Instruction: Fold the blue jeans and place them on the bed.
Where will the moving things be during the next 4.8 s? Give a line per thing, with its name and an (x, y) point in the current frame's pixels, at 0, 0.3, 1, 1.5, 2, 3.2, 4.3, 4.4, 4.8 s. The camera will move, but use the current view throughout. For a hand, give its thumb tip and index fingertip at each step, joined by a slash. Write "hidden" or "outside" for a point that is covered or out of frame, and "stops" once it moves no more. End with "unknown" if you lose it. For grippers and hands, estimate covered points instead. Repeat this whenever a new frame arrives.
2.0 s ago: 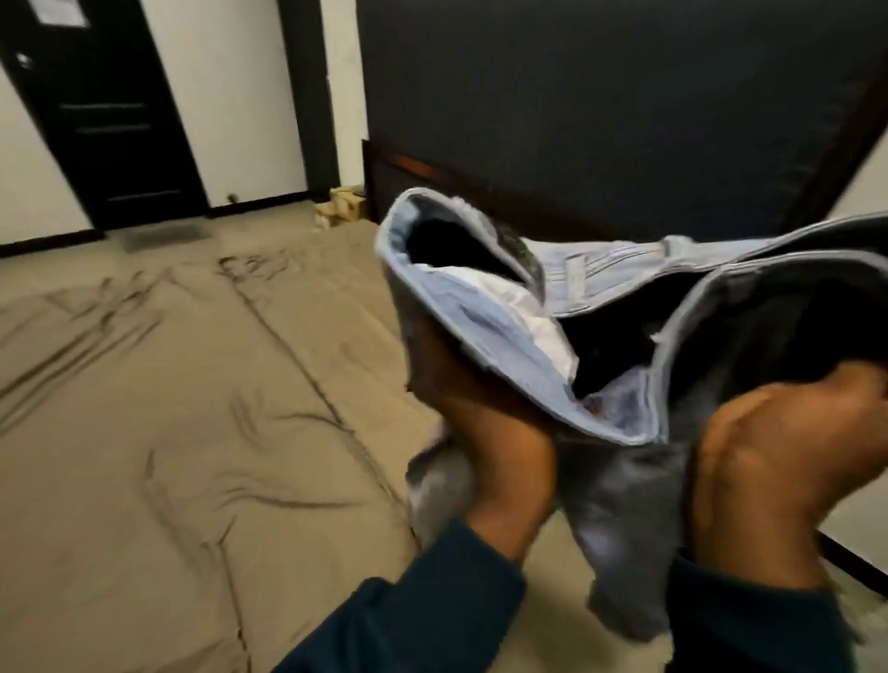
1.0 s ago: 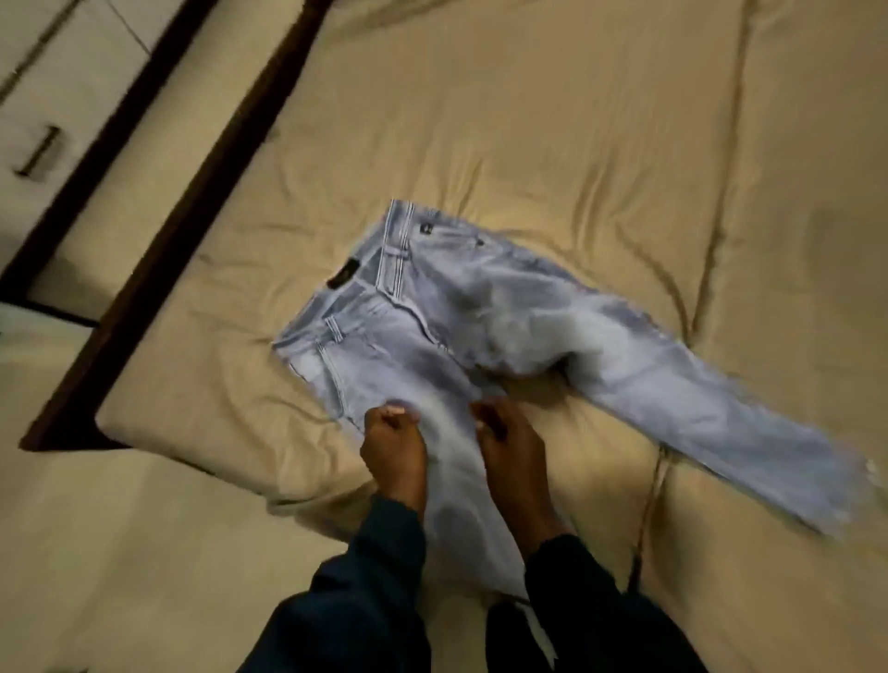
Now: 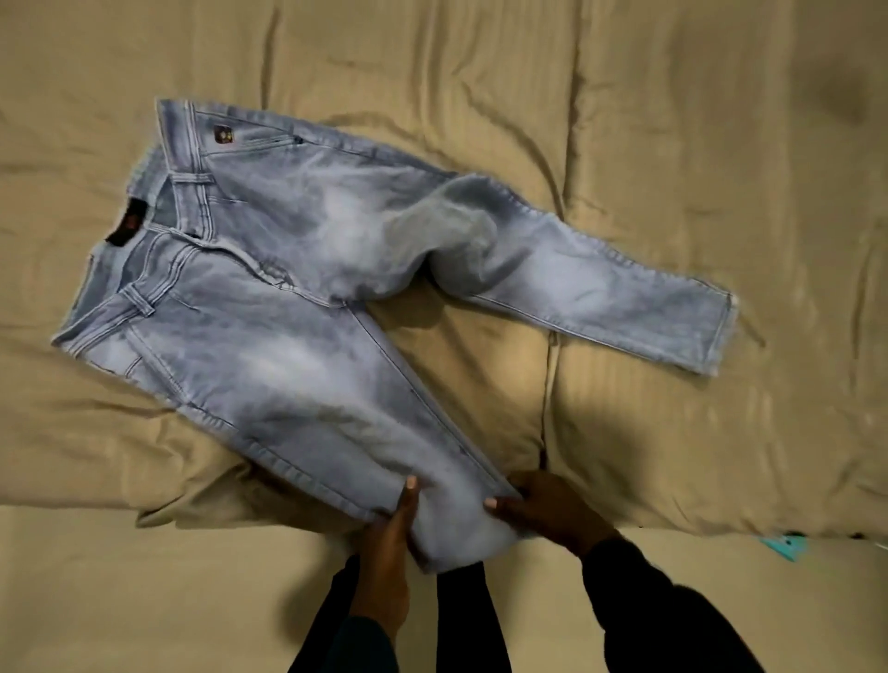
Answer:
light blue jeans: (361, 284) (387, 284) (417, 304) (414, 297) (456, 252) (417, 280) (471, 326) (493, 329) (478, 331)
left hand: (422, 479)/(421, 491) (504, 447)/(513, 448) (628, 491)/(630, 495) (577, 352)/(588, 363) (589, 246)/(598, 233) (428, 314)/(418, 308) (568, 401)/(570, 360) (572, 401)/(573, 359) (567, 402)/(565, 358)
right hand: (481, 499)/(504, 515) (534, 406)/(550, 430) (638, 433)/(642, 403) (675, 349)/(672, 359) (774, 277)/(757, 268) (572, 390)/(582, 387) (589, 413)/(602, 373) (681, 417)/(703, 388) (595, 405)/(612, 366)

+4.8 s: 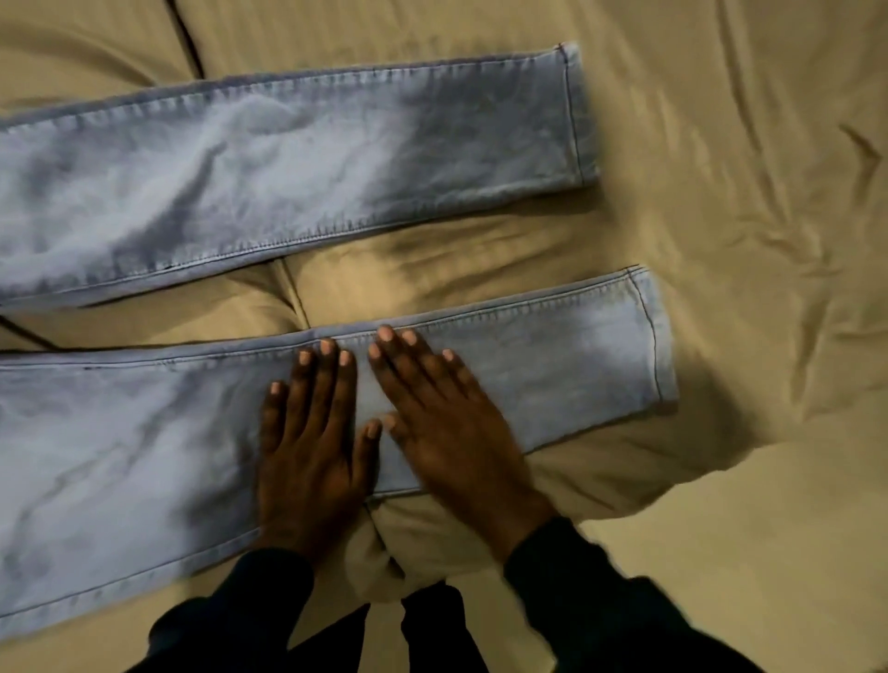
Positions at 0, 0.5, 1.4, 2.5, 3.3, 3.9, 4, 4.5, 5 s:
light blue jeans: (208, 375) (136, 380) (99, 359) (8, 384) (22, 353) (57, 349) outside (85, 478) (104, 484)
left hand: (367, 419)/(338, 356) (373, 415)/(346, 351) outside outside outside outside outside (65, 635)/(73, 590) outside
right hand: (397, 409)/(391, 343) (580, 338)/(614, 285) outside (83, 308)/(98, 291) (240, 220)/(243, 224) (363, 111)/(345, 88) (417, 133)/(391, 108) (538, 476)/(517, 391) (144, 378)/(163, 343)

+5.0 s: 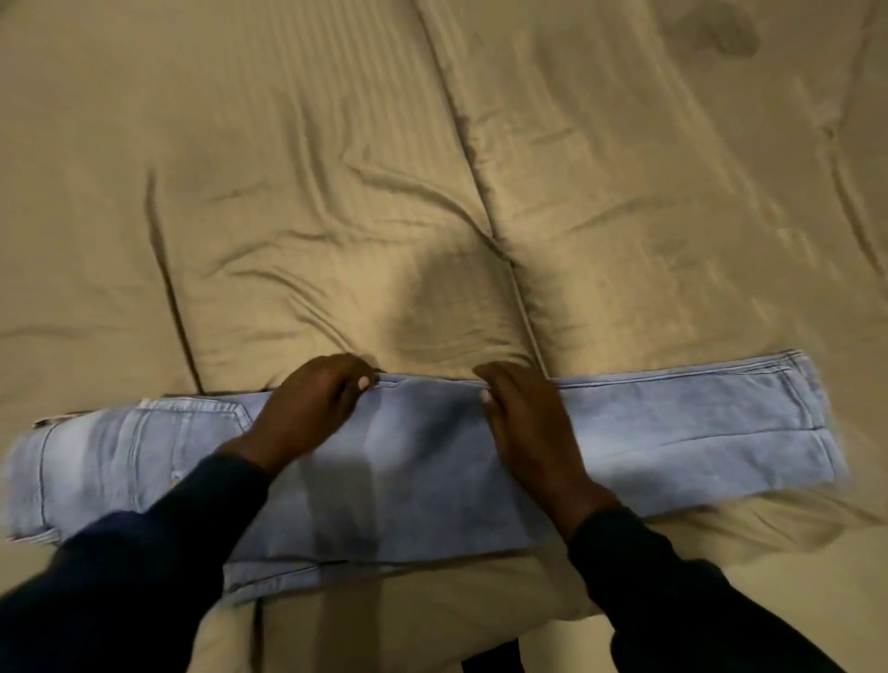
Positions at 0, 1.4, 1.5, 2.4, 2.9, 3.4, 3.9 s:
light blue jeans: (409, 472) (394, 468) (391, 465) (376, 465) (276, 491) (305, 496) (332, 491)
left hand: (356, 383)/(365, 385) (286, 531)/(299, 539) (282, 514)/(292, 517) (115, 572)/(146, 574) outside/(37, 574) outside/(63, 589) (200, 556)/(231, 570)
right hand: (491, 393)/(483, 373) (469, 496)/(475, 507) (411, 500)/(415, 500) (109, 574)/(115, 530) (91, 518)/(93, 493) (137, 619)/(106, 581) (284, 385)/(304, 373)

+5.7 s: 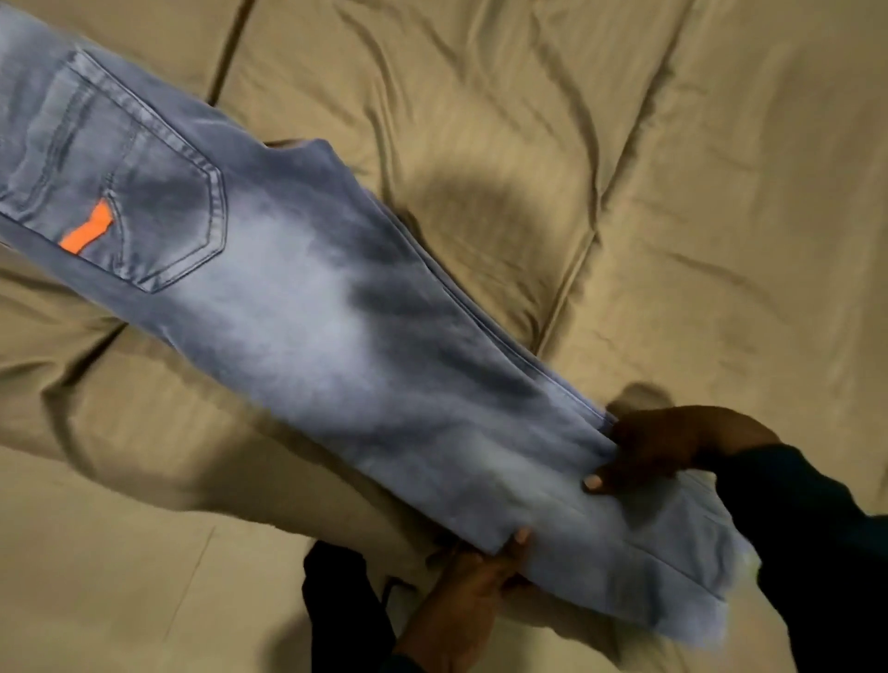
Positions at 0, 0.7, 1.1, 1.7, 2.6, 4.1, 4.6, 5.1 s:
light blue jeans: (361, 340) (359, 331) (386, 350) (401, 345) (376, 350) (355, 336) (349, 327) (409, 367)
left hand: (545, 561)/(529, 553) (633, 587)/(651, 600) (490, 402)/(479, 344) (484, 406)/(478, 343) (321, 238)/(338, 190) (67, 87)/(19, 9) (404, 353)/(413, 300) (612, 499)/(627, 453)
right hand: (587, 493)/(615, 491) (705, 535)/(726, 494) (488, 420)/(523, 376) (515, 441)/(544, 396) (437, 384)/(485, 355) (296, 272)/(350, 241) (427, 371)/(465, 334) (694, 549)/(736, 543)

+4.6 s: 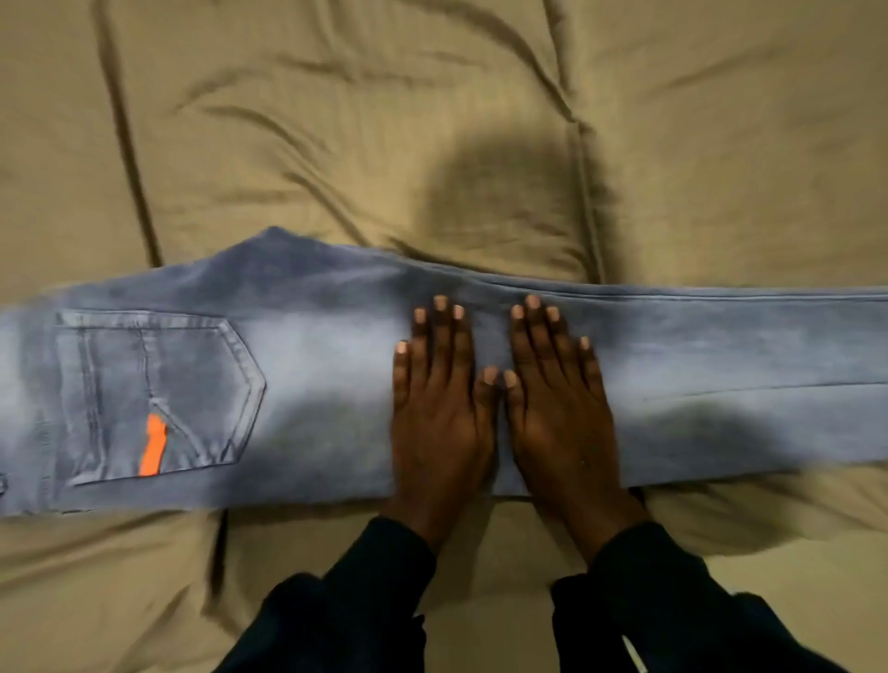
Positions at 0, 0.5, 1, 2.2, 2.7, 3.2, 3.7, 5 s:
light blue jeans: (416, 382) (497, 383) (558, 386) (398, 377) (398, 370) (394, 367) (301, 376) (235, 380)
left hand: (482, 372)/(455, 316) (804, 377)/(782, 318) (777, 300)/(802, 289) (626, 343)/(601, 284) (602, 352)/(586, 291) (509, 305)/(524, 263) (428, 314)/(485, 299) (371, 347)/(341, 290)
right hand: (514, 372)/(525, 313) outside outside (643, 351)/(679, 291) (646, 351)/(695, 294) (739, 364)/(748, 366) (492, 360)/(556, 358) (406, 362)/(429, 300)

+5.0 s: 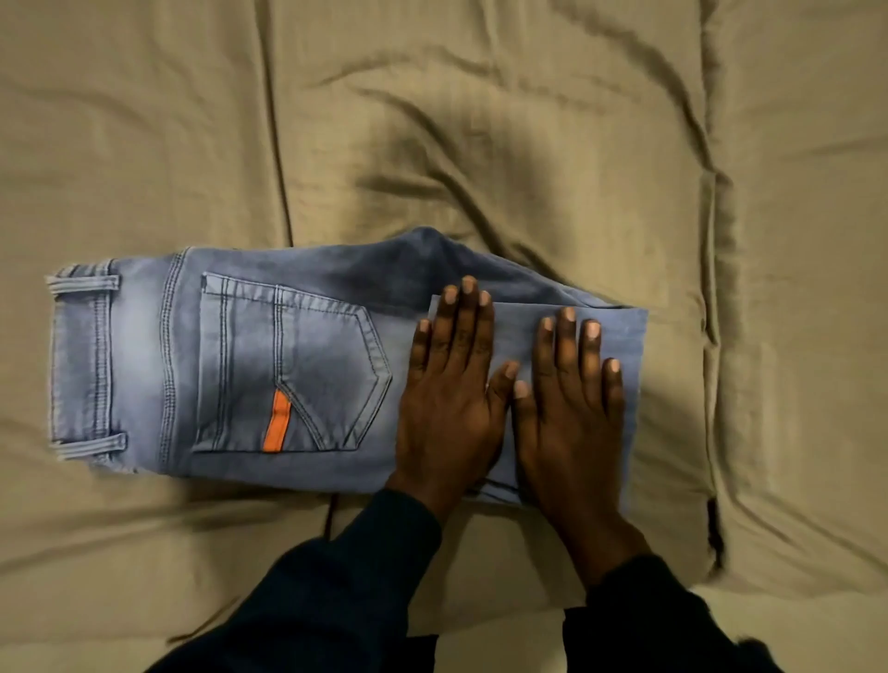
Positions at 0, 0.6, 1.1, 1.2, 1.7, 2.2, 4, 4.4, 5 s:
light blue jeans: (354, 372) (362, 382) (355, 404) (353, 402) (213, 372) (148, 378) (186, 358) outside (282, 372)
left hand: (497, 360)/(470, 298) (511, 374)/(482, 302) (357, 339)/(397, 302) (339, 336)/(386, 309) (80, 290)/(229, 306) (12, 314)/(66, 300) (68, 320)/(73, 343) outside (158, 408)/(173, 413)
right hand: (527, 380)/(556, 323) (623, 392)/(658, 369) (597, 438)/(606, 414) (536, 442)/(573, 419) (108, 384)/(163, 350) outside/(1, 332) (289, 298)/(320, 306) outside (400, 390)/(429, 351)

